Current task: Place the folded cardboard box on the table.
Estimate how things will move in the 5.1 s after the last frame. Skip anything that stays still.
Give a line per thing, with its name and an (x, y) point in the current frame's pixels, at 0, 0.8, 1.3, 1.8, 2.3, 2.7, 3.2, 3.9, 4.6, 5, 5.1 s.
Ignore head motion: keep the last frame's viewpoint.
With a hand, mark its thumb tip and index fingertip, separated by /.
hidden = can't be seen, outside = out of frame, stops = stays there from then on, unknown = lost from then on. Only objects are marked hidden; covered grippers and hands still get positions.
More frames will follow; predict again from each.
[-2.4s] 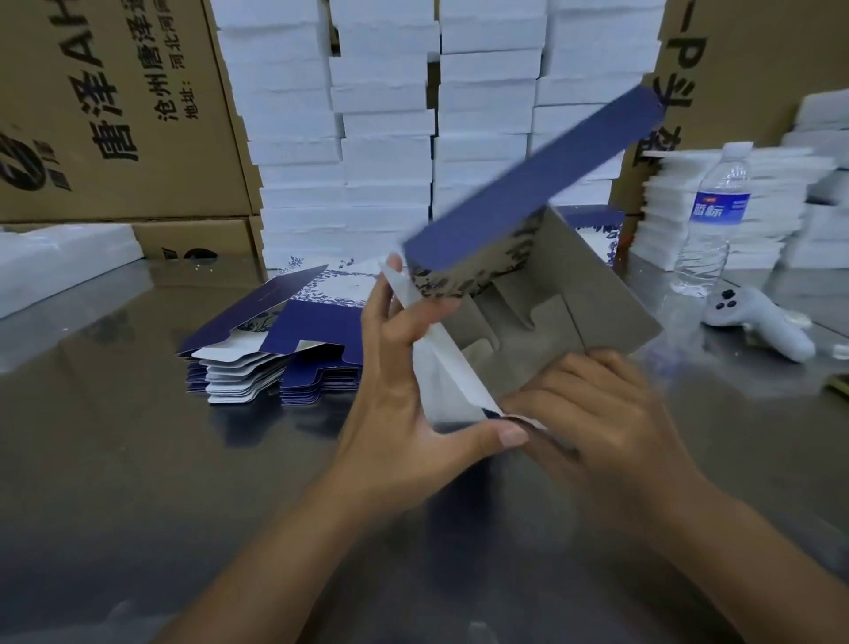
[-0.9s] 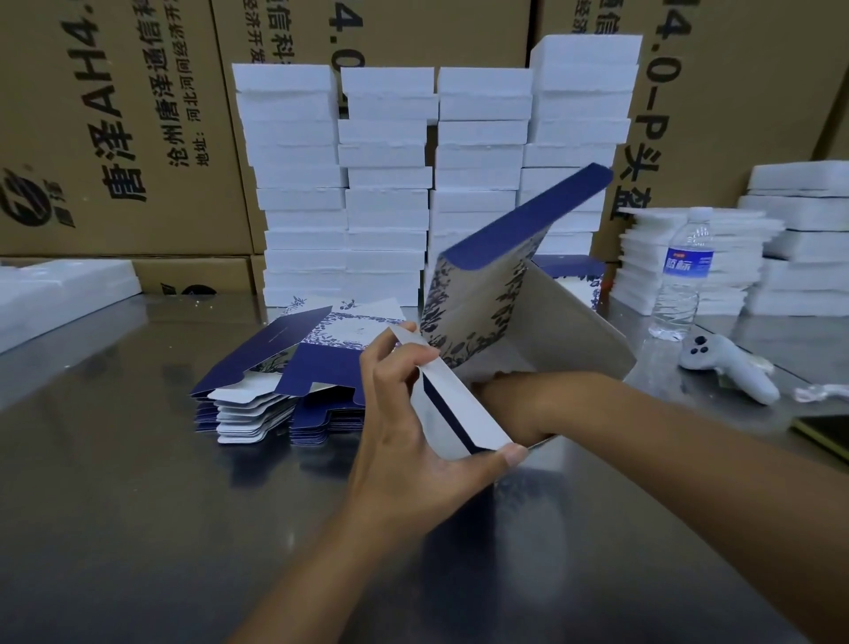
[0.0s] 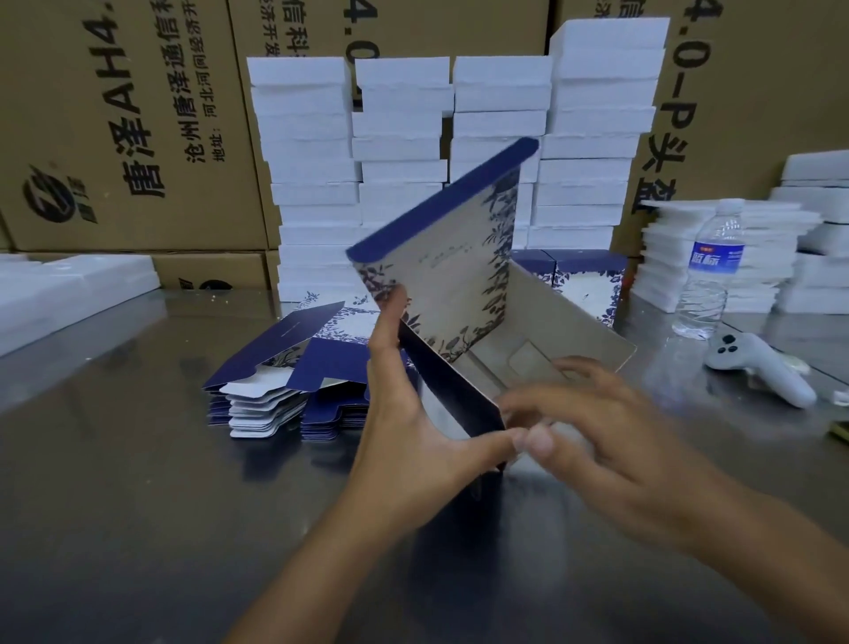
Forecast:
navy and white floral cardboard box: (497, 365) (517, 399) (529, 402) (533, 407) (532, 410) (522, 416) (518, 422) (499, 458) stops
left hand: (535, 446)/(403, 285) (469, 375)/(452, 310) (504, 389)/(501, 421) (476, 381)/(480, 410) (457, 375)/(452, 390) (443, 366)/(438, 384) (430, 363)/(433, 383) (423, 363)/(433, 329) (420, 370)/(435, 329) stops
right hand: (520, 411)/(482, 412) (512, 390)/(519, 386) (519, 400)/(516, 422) (546, 399)/(552, 430) (597, 383)/(592, 420) (612, 382)/(598, 414) (610, 383)/(589, 410) (576, 381)/(597, 444) (557, 395)/(619, 420) (536, 375)/(569, 393) (540, 379)/(583, 395)

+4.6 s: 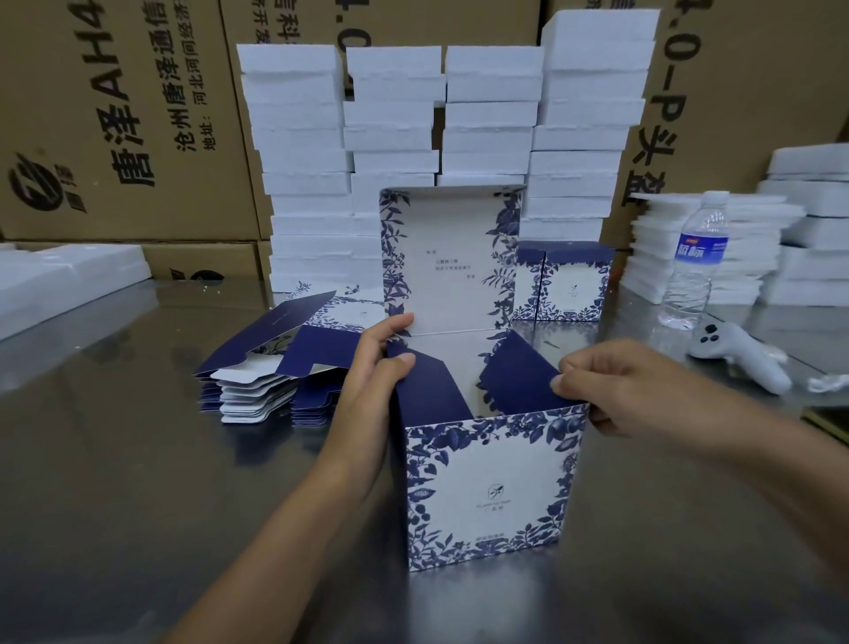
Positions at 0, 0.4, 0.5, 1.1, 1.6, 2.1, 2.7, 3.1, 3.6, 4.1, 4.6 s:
navy and white floral cardboard box: (486, 438) (482, 439) (483, 443) (489, 445) (488, 447) (487, 459) (494, 452) (508, 462) (504, 461) stops
left hand: (407, 355)/(421, 315) (404, 358)/(420, 315) (407, 360)/(423, 316) (415, 368)/(427, 322) (412, 367)/(425, 325) (407, 368)/(425, 332) (409, 349)/(431, 338) (421, 349)/(446, 352) (433, 348)/(450, 327) (464, 344)/(470, 352) (443, 331)/(426, 362)
right hand: (538, 379)/(595, 401) (519, 361)/(550, 377) (523, 364)/(562, 378) (515, 345)/(536, 355) (504, 336)/(525, 346) (513, 335)/(545, 349) (545, 335)/(510, 338) (497, 308)/(489, 337) (461, 332)/(469, 348) (467, 336)/(473, 352) (473, 333)/(483, 345)

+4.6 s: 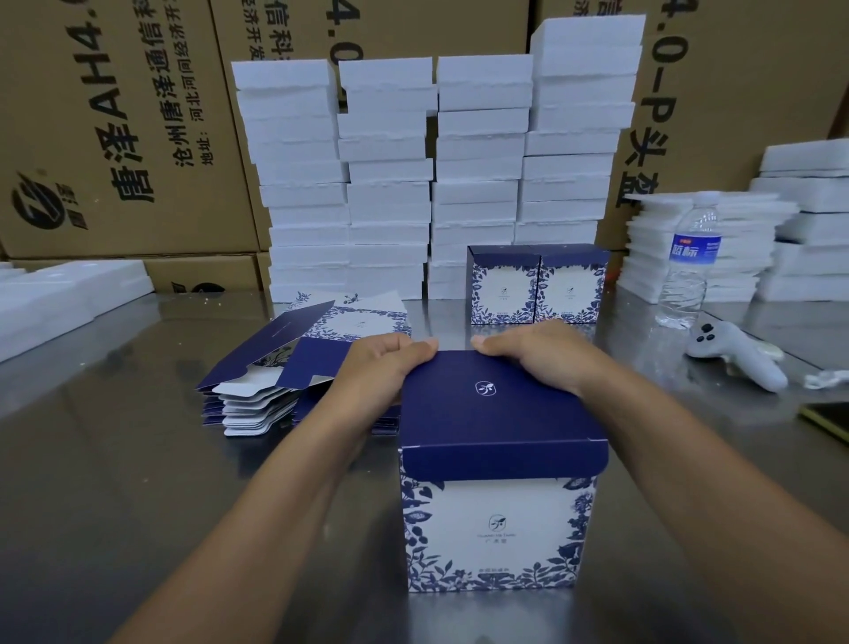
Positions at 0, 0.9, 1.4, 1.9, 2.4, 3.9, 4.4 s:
navy and white floral cardboard box: (497, 470) (498, 468) (500, 472) (528, 443) (495, 421) (478, 405) (479, 401)
left hand: (438, 341)/(422, 371) (427, 338)/(418, 369) (424, 330)/(418, 359) (479, 366)/(494, 363) (477, 375)/(479, 372) (435, 363)/(444, 352) (423, 356)/(436, 353)
right hand: (467, 341)/(477, 353) (510, 334)/(508, 360) (523, 330)/(521, 355) (570, 324)/(572, 346) (566, 315)/(552, 314) (522, 356)/(513, 353) (549, 348)/(524, 346)

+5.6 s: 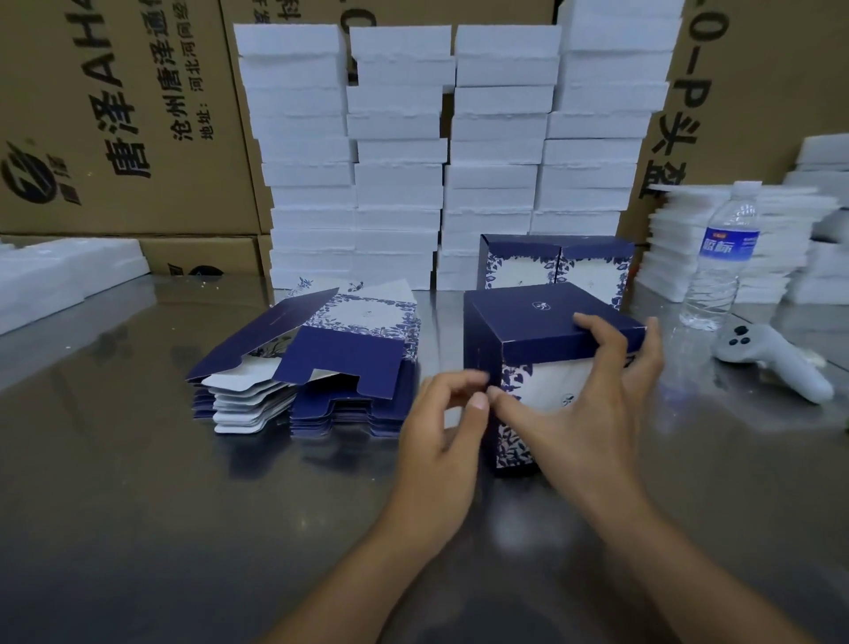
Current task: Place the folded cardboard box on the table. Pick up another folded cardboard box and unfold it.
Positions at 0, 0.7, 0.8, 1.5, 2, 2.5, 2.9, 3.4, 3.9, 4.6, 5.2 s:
navy and white floral cardboard box: (547, 372) hidden hidden hidden (525, 242) stops
navy and white floral cardboard box blank: (305, 327) (305, 327) (305, 327) (305, 327) (366, 331) (436, 337) (502, 342) (531, 383) (511, 371) (514, 388) (508, 402)

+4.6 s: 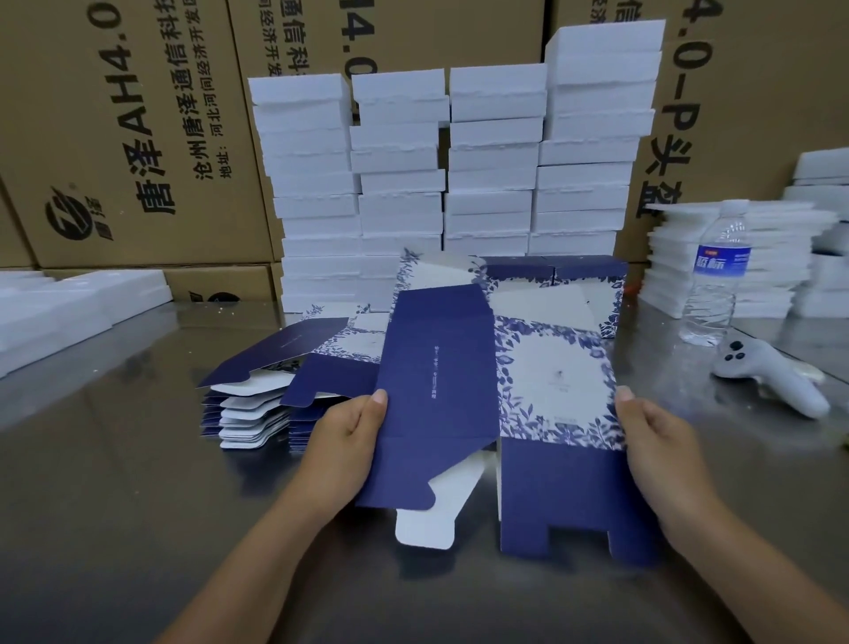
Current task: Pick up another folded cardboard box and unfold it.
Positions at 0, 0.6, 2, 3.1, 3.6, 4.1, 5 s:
navy and white floral cardboard box blank: (497, 402) (491, 416) (499, 467) (487, 450) (528, 426) (493, 471) (507, 483)
left hand: (381, 386)/(376, 436) (370, 383)/(399, 410) (373, 380)/(408, 402) (353, 358)/(406, 371) (437, 381)/(425, 338) (461, 442)/(419, 362) (379, 378)/(398, 416)
right hand: (612, 390)/(600, 427) (602, 397)/(583, 424) (604, 401)/(591, 430) (570, 416)/(570, 416) unknown

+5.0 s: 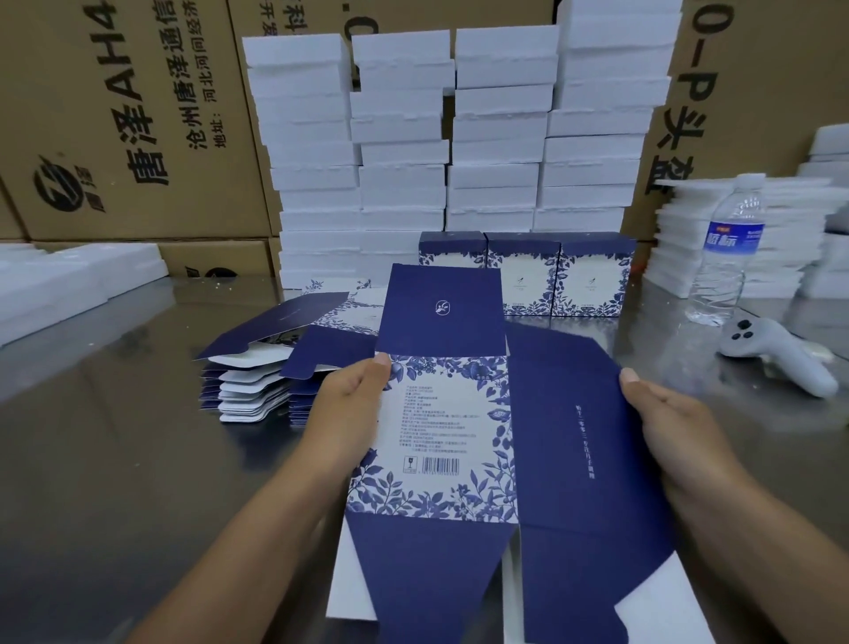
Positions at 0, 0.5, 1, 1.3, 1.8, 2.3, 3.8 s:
navy and white floral cardboard box blank: (512, 458) (515, 430) (499, 401) (511, 400) (490, 385) (502, 379) (501, 369)
left hand: (382, 352)/(401, 390) (376, 341)/(413, 378) (365, 345)/(387, 381) (369, 341)/(411, 369) (364, 348)/(391, 372) (382, 362)/(413, 388) (394, 368)/(421, 386)
right hand: (614, 367)/(585, 381) (615, 367)/(591, 397) (605, 364)/(579, 387) (615, 365)/(589, 398) (603, 369)/(578, 406) (621, 370)/(597, 411) (600, 383)/(607, 374)

